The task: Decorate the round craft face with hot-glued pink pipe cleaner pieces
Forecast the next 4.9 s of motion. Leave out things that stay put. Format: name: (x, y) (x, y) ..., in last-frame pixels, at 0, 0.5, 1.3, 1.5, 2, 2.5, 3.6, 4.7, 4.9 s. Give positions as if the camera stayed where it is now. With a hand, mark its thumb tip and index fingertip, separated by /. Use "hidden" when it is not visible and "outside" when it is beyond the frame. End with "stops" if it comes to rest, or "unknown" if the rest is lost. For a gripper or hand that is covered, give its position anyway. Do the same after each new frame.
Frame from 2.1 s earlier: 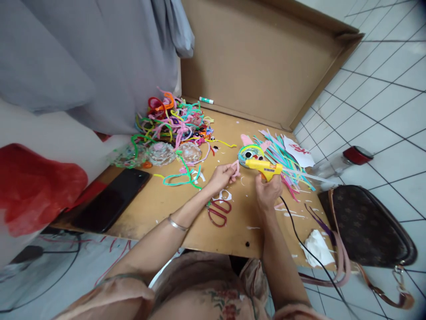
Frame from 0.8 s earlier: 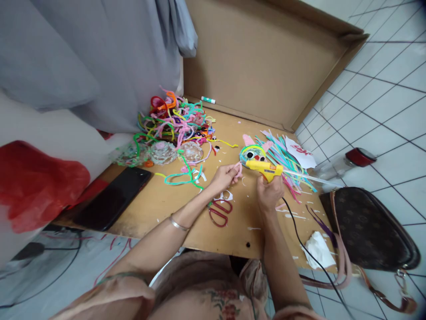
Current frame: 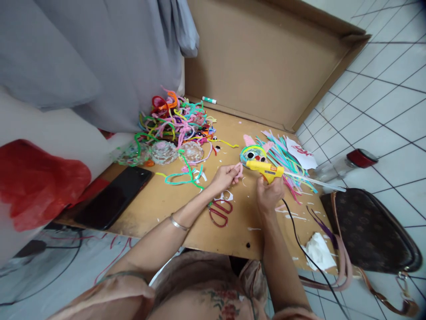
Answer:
yellow hot glue gun: (265, 169) (264, 169) (265, 168) (269, 168) (254, 172) stops
pink pipe cleaner loop: (239, 170) (240, 170) (239, 168) (239, 166) (230, 161) stops
left hand: (242, 166)/(241, 176) (243, 165)/(242, 176) (241, 164)/(242, 174) (238, 162)/(241, 168) (230, 156)/(232, 155) stops
right hand: (263, 177)/(270, 171) (263, 177)/(270, 172) (264, 177)/(272, 171) (265, 177)/(273, 171) (254, 179)/(259, 174) stops

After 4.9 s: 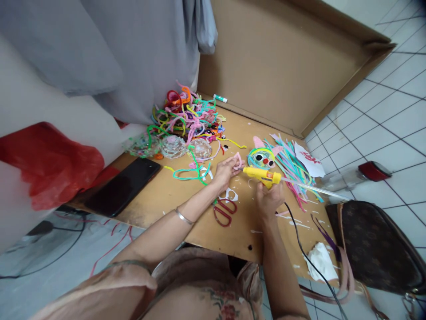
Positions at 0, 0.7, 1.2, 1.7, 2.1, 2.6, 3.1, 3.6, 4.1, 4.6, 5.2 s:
yellow hot glue gun: (264, 176) (276, 181) (265, 180) (268, 180) (273, 182) (270, 197) (265, 197) stops
pink pipe cleaner loop: (238, 162) (239, 162) (240, 165) (241, 164) (240, 163) (242, 166) (246, 168) (246, 166) (256, 167) (251, 170) (250, 171)
left hand: (237, 158)/(241, 157) (240, 158)/(243, 159) (241, 160)/(245, 161) (242, 160)/(244, 160) (241, 158)/(243, 159) (245, 162)/(244, 167) (249, 164)/(249, 169) (246, 161)/(248, 168) (249, 166)/(249, 162) (252, 175)/(254, 164) (253, 177)/(255, 164)
right hand: (262, 182)/(268, 177) (269, 187)/(277, 183) (264, 186)/(269, 181) (265, 186)/(271, 181) (267, 189)/(276, 184) (268, 201)/(276, 200) (255, 176)/(247, 171) (253, 171)/(247, 170) (259, 170)/(260, 174) (255, 173)/(254, 175) (256, 174)/(254, 177)

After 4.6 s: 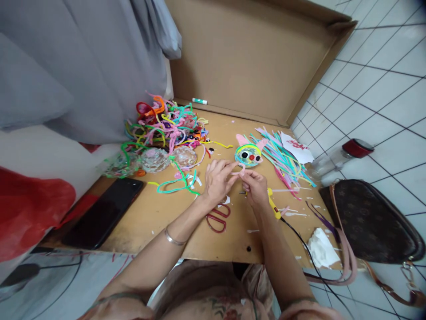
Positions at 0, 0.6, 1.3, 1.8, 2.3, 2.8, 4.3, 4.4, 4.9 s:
pink pipe cleaner loop: (237, 170) (236, 171) (238, 172) (238, 166) (243, 154) stops
left hand: (239, 174)/(240, 163) (241, 176)/(240, 163) (241, 175)/(240, 164) (242, 168)/(241, 159) (244, 158)/(245, 151) (244, 159)/(247, 152) (239, 161)/(240, 149) (236, 160)/(236, 150) (241, 157)/(235, 152)
right hand: (240, 172)/(241, 174) (241, 173)/(241, 176) (241, 173)/(242, 177) (246, 167)/(244, 166) (254, 156)/(252, 145) (251, 159)/(249, 151) (248, 159)/(246, 154) stops

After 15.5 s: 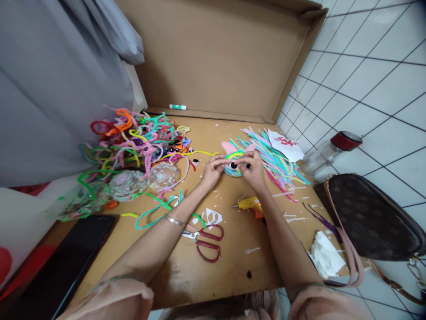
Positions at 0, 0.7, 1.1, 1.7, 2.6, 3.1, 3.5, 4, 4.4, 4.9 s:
right hand: (240, 164)/(234, 164) (241, 165)/(235, 163) (240, 164)/(236, 162) (241, 164)/(236, 162) (241, 165)/(235, 165) (241, 164)/(235, 165) (241, 165)/(240, 163) stops

